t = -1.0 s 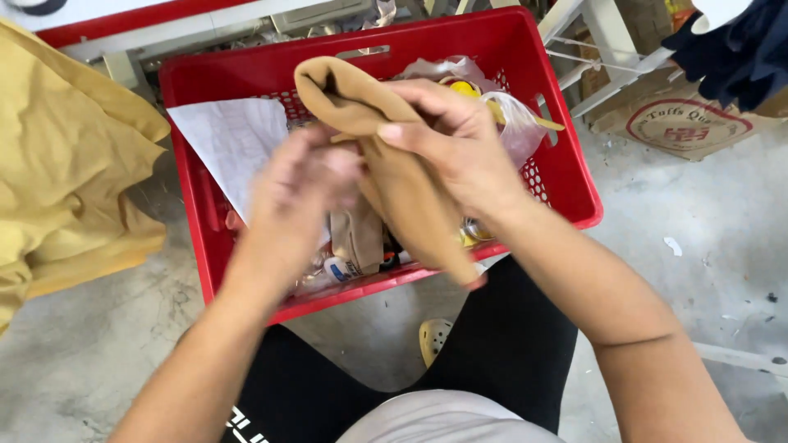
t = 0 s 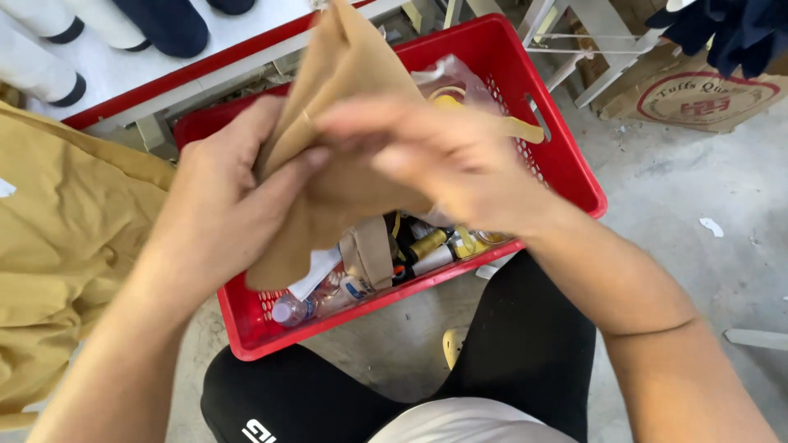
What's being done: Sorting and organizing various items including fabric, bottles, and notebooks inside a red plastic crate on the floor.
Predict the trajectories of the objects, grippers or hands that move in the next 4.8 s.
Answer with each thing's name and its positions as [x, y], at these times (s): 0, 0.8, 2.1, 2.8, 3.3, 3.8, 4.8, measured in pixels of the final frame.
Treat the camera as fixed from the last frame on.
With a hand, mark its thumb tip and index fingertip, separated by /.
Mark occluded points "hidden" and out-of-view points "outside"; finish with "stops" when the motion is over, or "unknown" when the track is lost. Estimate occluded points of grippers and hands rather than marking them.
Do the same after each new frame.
tan fabric piece: [335, 154] [276, 167] [506, 183] [357, 255] [534, 216] [406, 104] [425, 204]
cream folded cloth: [367, 252] hidden [264, 189] [319, 172] [330, 85] [316, 92] [330, 147]
translucent plastic bag: [453, 89] [453, 89] [453, 89] [453, 89] [453, 89] [453, 89] [430, 142]
left hand: [324, 156]/[310, 150] [168, 150]/[172, 111] [264, 133]/[218, 169] [272, 212]/[232, 86] [228, 29]/[189, 41] [366, 195]/[318, 123] [323, 156]/[335, 111]
right hand: [384, 159]/[346, 109] [404, 188]/[389, 174] [595, 189]/[594, 181] [400, 195]/[357, 193] [575, 153]/[516, 145] [472, 38]/[399, 66] [449, 165]/[415, 163]

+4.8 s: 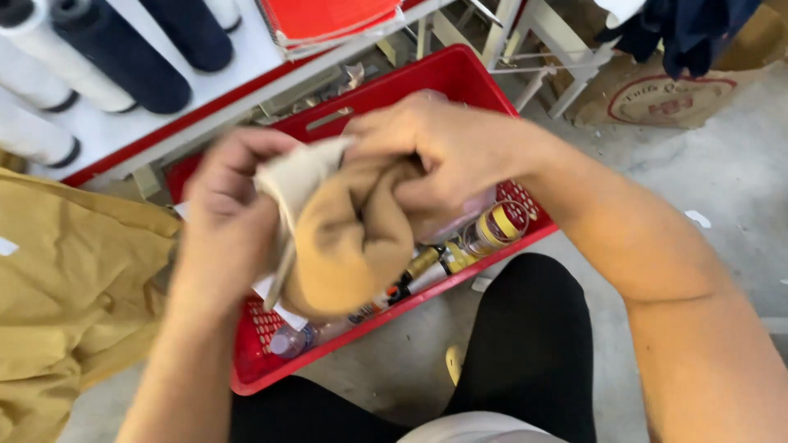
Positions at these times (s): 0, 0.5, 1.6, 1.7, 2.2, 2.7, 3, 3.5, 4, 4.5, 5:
tan fabric piece: [351, 234] [493, 150] [469, 185] [467, 197] [519, 116] [519, 116] [519, 116] [519, 116] [519, 116] hidden hidden
cream folded cloth: [293, 185] [466, 70] hidden hidden [448, 172] hidden hidden hidden hidden hidden hidden
translucent plastic bag: [398, 172] [401, 178] [436, 148] [436, 148] [446, 155] [454, 165] [452, 161] [446, 171] [441, 180] [447, 168] [437, 168]
left hand: [288, 193]/[293, 153] [474, 225]/[480, 235] [477, 232]/[496, 214] [483, 234]/[502, 217] [428, 160]/[424, 132] [460, 156]/[446, 159] [432, 152]/[439, 156] [433, 166]/[438, 173] [420, 175]/[415, 175] [444, 146]/[445, 147] [387, 170]/[379, 175]
right hand: [399, 192]/[369, 192] [583, 104]/[534, 78] [454, 171]/[458, 173] [445, 182]/[444, 181] [499, 216]/[487, 209] [424, 150]/[420, 147] [497, 131]/[485, 133] [421, 142]/[412, 146] [433, 117]/[423, 109] [450, 137]/[448, 137] [487, 145]/[490, 137]

